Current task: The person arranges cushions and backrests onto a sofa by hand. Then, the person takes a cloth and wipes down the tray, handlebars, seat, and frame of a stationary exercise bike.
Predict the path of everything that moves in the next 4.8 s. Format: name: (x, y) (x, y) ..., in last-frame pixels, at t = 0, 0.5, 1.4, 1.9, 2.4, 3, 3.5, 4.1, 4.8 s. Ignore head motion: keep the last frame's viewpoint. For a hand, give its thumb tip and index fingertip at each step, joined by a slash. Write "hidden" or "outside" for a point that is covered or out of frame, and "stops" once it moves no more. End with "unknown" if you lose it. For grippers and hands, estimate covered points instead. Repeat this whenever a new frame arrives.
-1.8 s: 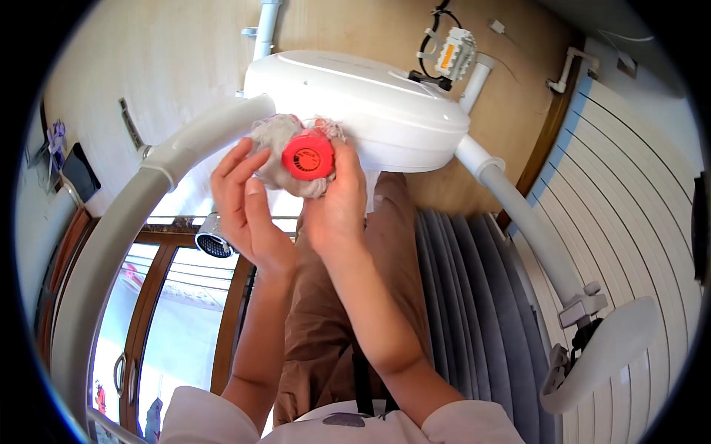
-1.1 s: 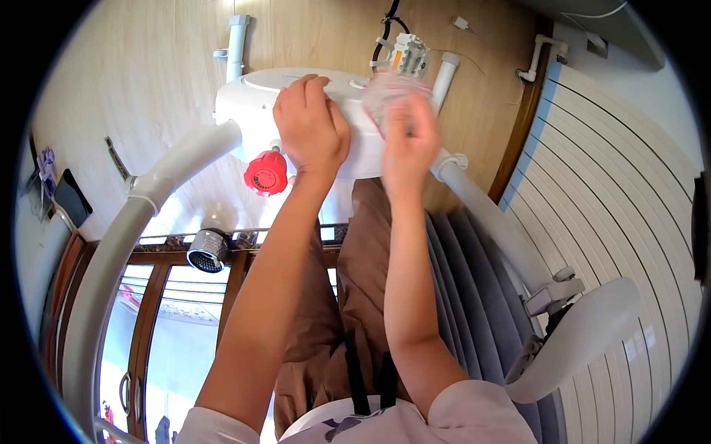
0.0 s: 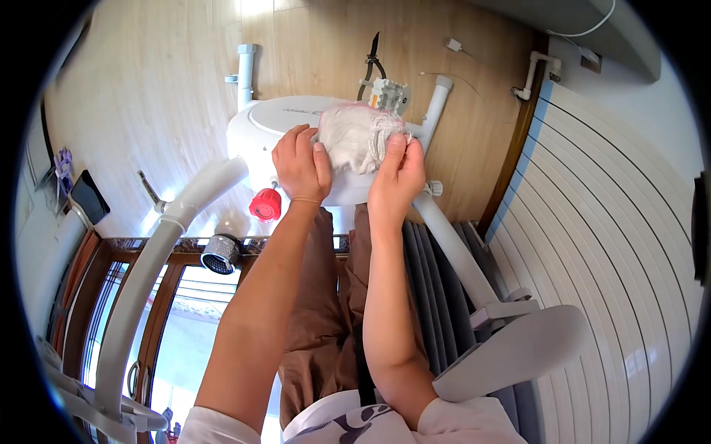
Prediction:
white and pink cleaning cloth: (358, 137) (374, 130) (300, 129) (277, 125) (312, 117) (282, 102) (261, 93) (336, 98) (306, 95)
left hand: (318, 145)/(313, 129) (322, 148)/(307, 124) (309, 149)/(317, 134) (299, 136)/(299, 125) (341, 145)/(349, 134) (282, 123)/(289, 119) (260, 99)/(254, 95) (329, 101)/(334, 95) (377, 114)/(383, 113)
right hand: (396, 133)/(386, 143) (382, 151)/(371, 160) (389, 142)/(383, 144) (372, 134)/(371, 135) stops

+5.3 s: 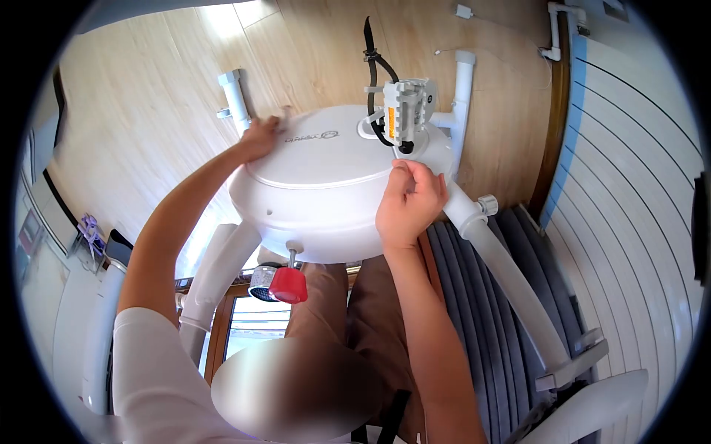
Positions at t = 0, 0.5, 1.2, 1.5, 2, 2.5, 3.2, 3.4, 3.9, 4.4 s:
white and pink cleaning cloth: (280, 120) (421, 179) (458, 174) (468, 173) (463, 268) (450, 243) (447, 275) (430, 254) (445, 204) (444, 148)
left hand: (277, 129)/(277, 121) (405, 213)/(427, 185) (429, 122)/(424, 113) (459, 174)/(467, 176) (439, 293)/(459, 277) (356, 301)/(377, 295) (428, 239)/(450, 220) (428, 242)/(445, 222) (432, 245)/(442, 219) (432, 247)/(441, 217)
right hand: (400, 168)/(396, 167) (428, 192)/(430, 184) (422, 231)/(433, 204) (426, 249)/(433, 227) (455, 288)/(440, 256) (441, 246)/(455, 233) (451, 277)/(444, 269) (420, 268)/(406, 259) (457, 198)/(451, 185) (447, 152)/(440, 139)

